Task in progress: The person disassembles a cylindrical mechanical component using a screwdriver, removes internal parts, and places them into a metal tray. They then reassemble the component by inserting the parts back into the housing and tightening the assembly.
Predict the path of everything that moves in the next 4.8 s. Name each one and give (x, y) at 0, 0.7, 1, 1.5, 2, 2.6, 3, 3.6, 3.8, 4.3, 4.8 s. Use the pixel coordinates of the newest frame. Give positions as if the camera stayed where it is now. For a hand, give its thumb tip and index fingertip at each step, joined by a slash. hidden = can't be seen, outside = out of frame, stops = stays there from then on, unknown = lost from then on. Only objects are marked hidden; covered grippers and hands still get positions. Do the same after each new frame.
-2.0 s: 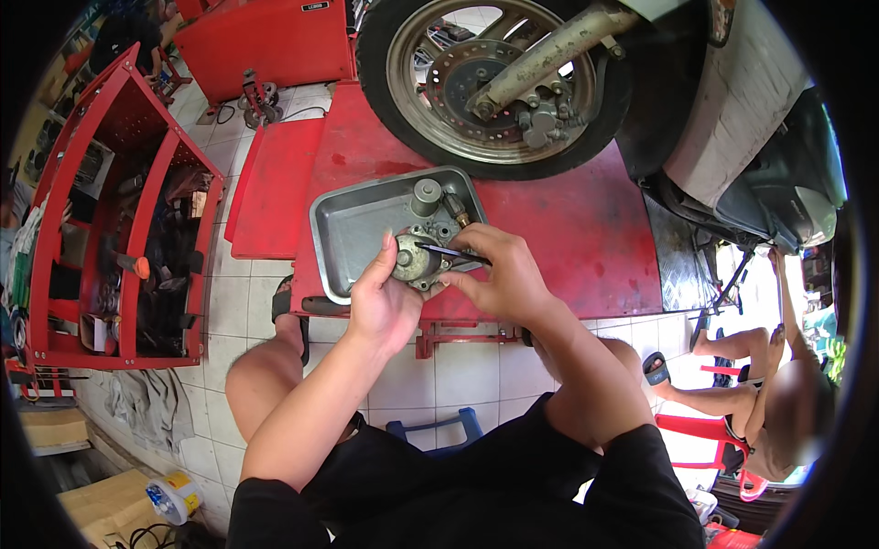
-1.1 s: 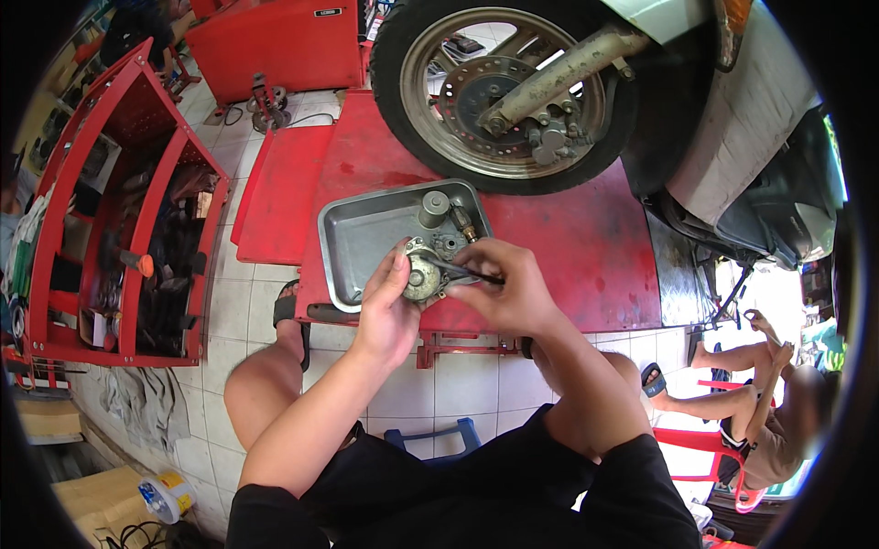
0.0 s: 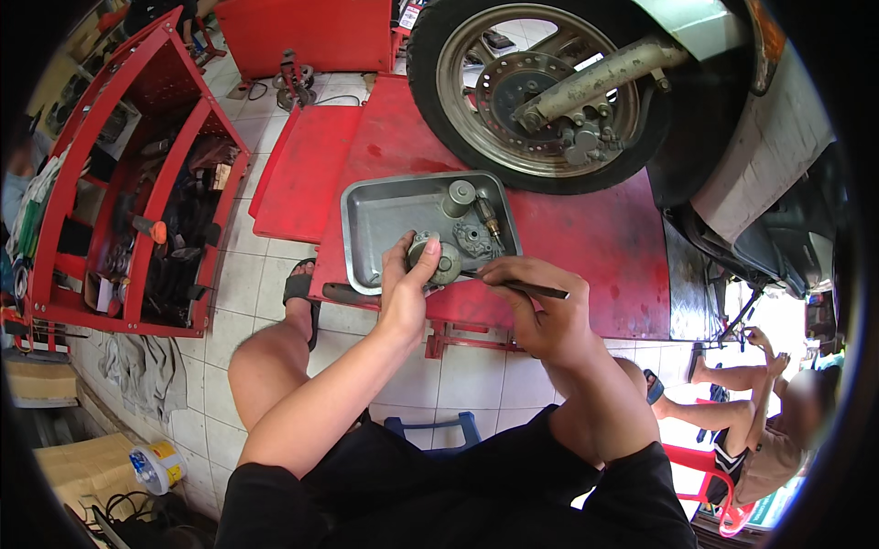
cylindrical metal starter motor: (438, 262) (445, 272) (443, 274) (444, 273) (444, 275) (443, 276) (444, 276) (447, 280) (445, 278) (445, 282) (435, 280)
thin black screwdriver: (522, 285) (510, 249) (501, 258) (510, 260) (513, 263) (509, 271) (511, 277) (506, 285) (506, 282) (497, 273) (480, 272)
left hand: (428, 238)/(414, 237) (435, 239)/(448, 252) (432, 241)/(446, 255) (434, 241)/(449, 256) (435, 244)/(447, 258) (433, 244)/(448, 258) (435, 245)/(449, 259) (434, 246)/(454, 262) (434, 246)/(452, 261) (432, 247)/(450, 261) (422, 247)/(445, 260)
right hand: (501, 286)/(497, 274) (486, 268)/(498, 243) (494, 270)/(497, 253) (485, 277)/(497, 253) (496, 273)/(499, 258) (492, 282)/(501, 263) (491, 286)/(492, 264) (491, 299)/(493, 273) (480, 295)/(484, 274) (485, 293)/(487, 274) (471, 287)/(478, 277)

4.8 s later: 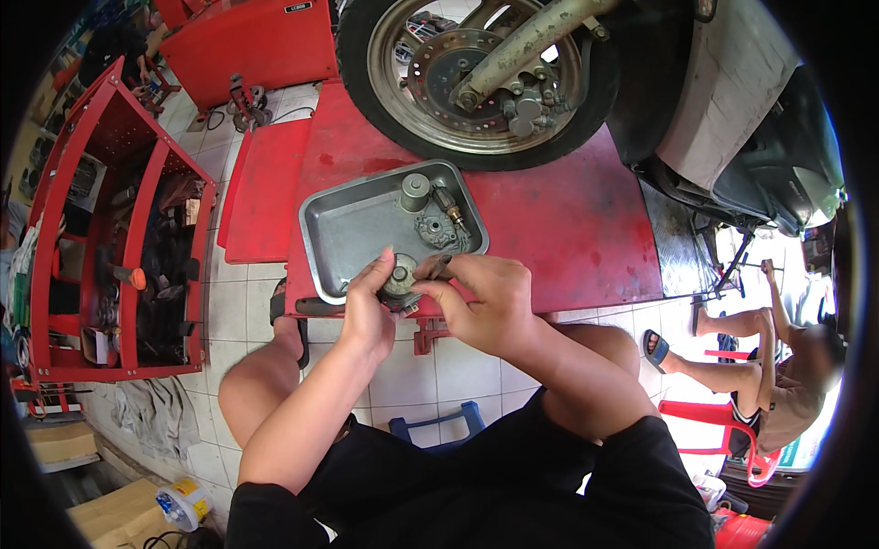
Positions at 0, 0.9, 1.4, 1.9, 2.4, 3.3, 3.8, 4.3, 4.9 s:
cylindrical metal starter motor: (400, 280) (386, 254) (386, 257) (379, 256) (369, 235) (380, 292) (379, 340) (251, 268) (292, 264)
thin black screwdriver: (434, 268) (461, 284) (464, 281) (447, 280) (427, 251) (432, 288) (407, 323) (343, 257) (369, 241)
left hand: (381, 250)/(407, 259) (342, 236)/(401, 220) (342, 239)/(405, 225) (335, 243)/(388, 226) (319, 220)/(356, 205) (301, 261)/(380, 251) (375, 272)/(409, 303) (212, 218)/(247, 229) (254, 215)/(288, 221)
right hand: (428, 284)/(432, 273) (437, 293)/(442, 263) (447, 288)/(438, 260) (426, 289)/(429, 267) (406, 266)/(422, 253) (423, 301)/(439, 277) (408, 340)/(421, 317) (363, 279)/(363, 270) (374, 268)/(377, 256)

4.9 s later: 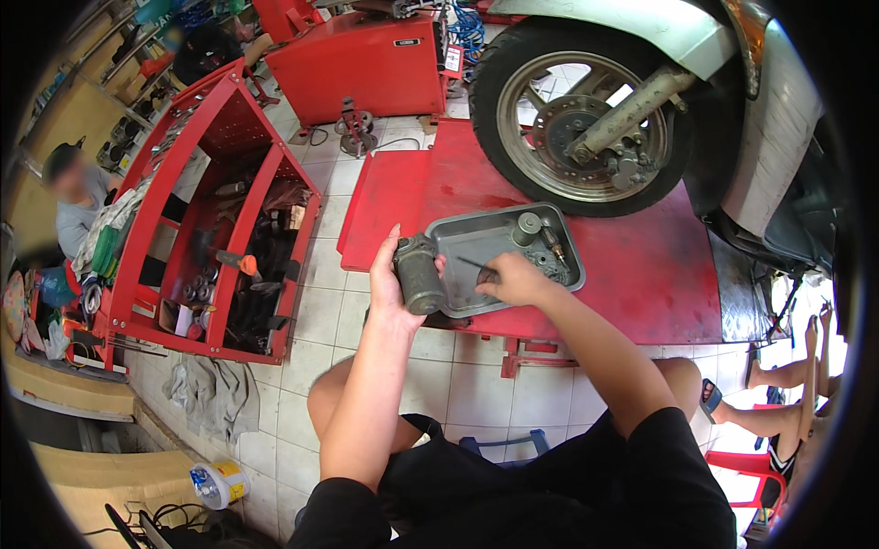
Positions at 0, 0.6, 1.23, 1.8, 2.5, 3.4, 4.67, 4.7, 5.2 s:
cylindrical metal starter motor: (419, 276) (488, 297) (495, 298) (502, 304) (468, 281) (460, 276) (472, 278) (471, 279) (477, 284)
thin black screwdriver: (478, 268) (542, 263) (538, 267) (539, 272) (590, 281) (512, 298) (521, 310) stops
left hand: (390, 228)/(418, 239) (464, 254)/(493, 261) (466, 254)/(488, 255) (476, 260)/(496, 268) (435, 242)/(455, 247) (421, 236)/(445, 244) (439, 239)/(455, 245) (438, 239)/(455, 245) (449, 240)/(464, 248)
right hand: (480, 291)/(483, 281) (515, 282)/(517, 282) (514, 281)/(517, 285) (516, 283)/(521, 287) (595, 265)/(576, 250) (530, 322)/(538, 320) (530, 321)/(528, 314) (530, 322)/(528, 315) (530, 325)/(525, 320)

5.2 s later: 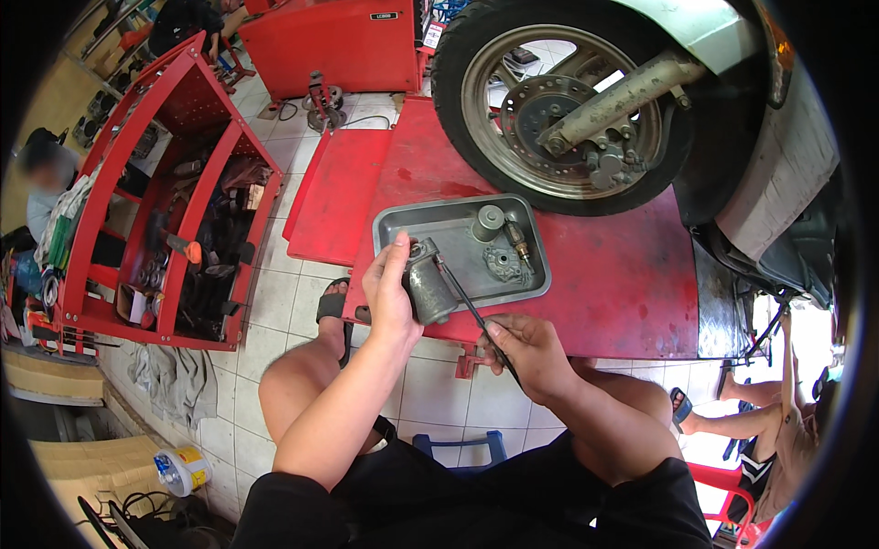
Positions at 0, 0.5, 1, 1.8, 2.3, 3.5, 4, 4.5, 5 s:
cylindrical metal starter motor: (427, 284) (428, 286) (429, 287) (433, 290) (434, 290) (438, 294) (390, 290) (424, 280) (423, 286)
thin black screwdriver: (481, 323) (487, 330) (487, 329) (491, 334) (495, 336) (490, 337) (451, 342) (465, 339) (468, 348)
left hand: (397, 234)/(417, 242) (395, 234)/(417, 242) (399, 237)/(419, 244) (404, 239)/(425, 247) (409, 237)/(427, 250) (413, 242)/(431, 252) (360, 238)/(388, 235) (399, 233)/(420, 231) (386, 234)/(431, 236)
right hand: (485, 335)/(481, 327) (487, 332)/(482, 324) (489, 330)/(487, 325) (487, 333)/(482, 326) (491, 333)/(484, 326) (487, 330)/(487, 315) (437, 316)/(430, 305) (467, 308)/(459, 287) (471, 316)/(464, 289)

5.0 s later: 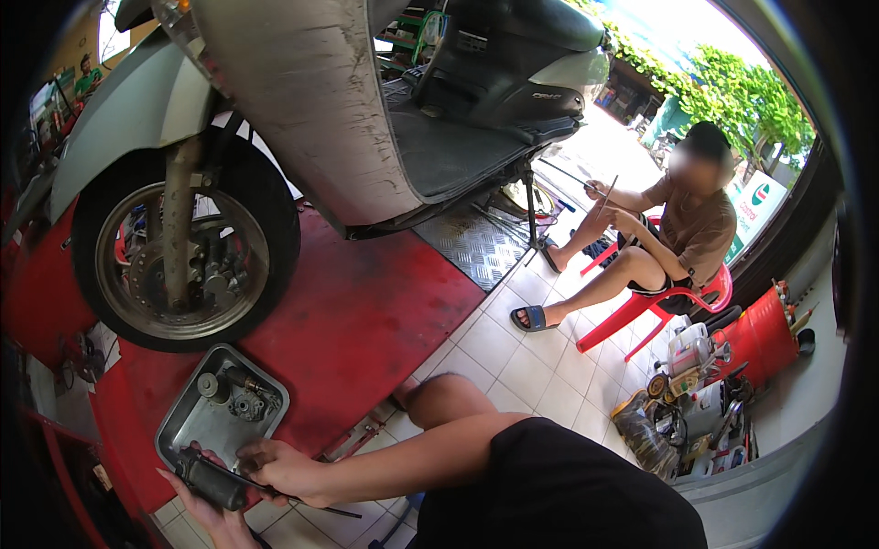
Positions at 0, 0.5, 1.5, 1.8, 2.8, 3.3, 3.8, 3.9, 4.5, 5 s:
cylindrical metal starter motor: (211, 480) (223, 475) (204, 474) (203, 479) (199, 472) (199, 483) (200, 474) stops
thin black screwdriver: (280, 493) (292, 485) (257, 470) (256, 469) (262, 462) (265, 475) (262, 478) (256, 481) (265, 487) (250, 471)
left hand: (158, 468)/(182, 442) (170, 479)/(197, 440) (155, 480)/(178, 444) (161, 484)/(179, 447) (163, 476)/(176, 441) (164, 485)/(175, 450) (150, 471)/(169, 440) (145, 475)/(165, 446) (155, 465)/(173, 447) (144, 467)/(165, 441)
right hand: (252, 475)/(238, 455) (271, 477)/(246, 455) (262, 479)/(274, 477) (264, 477)/(270, 476) (261, 471)/(261, 461) (259, 470)/(261, 476) (235, 469)/(245, 484) (228, 473)/(236, 488) (238, 478)/(240, 486) (245, 472)/(238, 470)

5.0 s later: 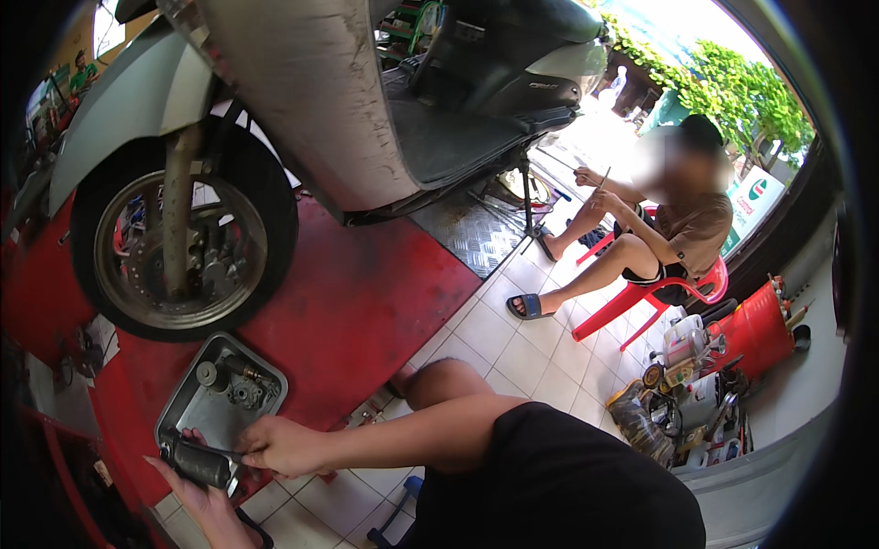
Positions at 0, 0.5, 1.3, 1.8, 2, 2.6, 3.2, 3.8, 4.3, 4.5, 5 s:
cylindrical metal starter motor: (200, 463) (197, 466) (213, 446) (208, 456) (202, 453) (161, 471) (182, 478) (217, 456) (253, 460) (258, 467) (257, 475)
thin black screwdriver: (253, 457) (241, 456) (261, 441) (265, 453) (248, 438) (228, 448) (216, 436) (217, 409) (246, 411) (240, 431) (237, 453)
left hand: (145, 455)/(167, 428) (145, 461)/(166, 434) (174, 448)/(183, 422) (167, 460)/(177, 427) (150, 459)/(172, 427) (115, 486)/(131, 449) (134, 464)/(156, 448) (178, 435)/(199, 427) (219, 436)/(237, 422) (226, 443)/(240, 424) (232, 458)/(236, 428)
right hand: (248, 458)/(241, 457) (242, 458)/(235, 453) (271, 454)/(261, 450) (267, 459)/(265, 468) (260, 446)/(254, 444) (248, 449)/(243, 440) (240, 435)/(240, 429) (245, 417)/(237, 400) (256, 437)/(248, 423) (256, 446)/(243, 429) (257, 458)/(245, 444)

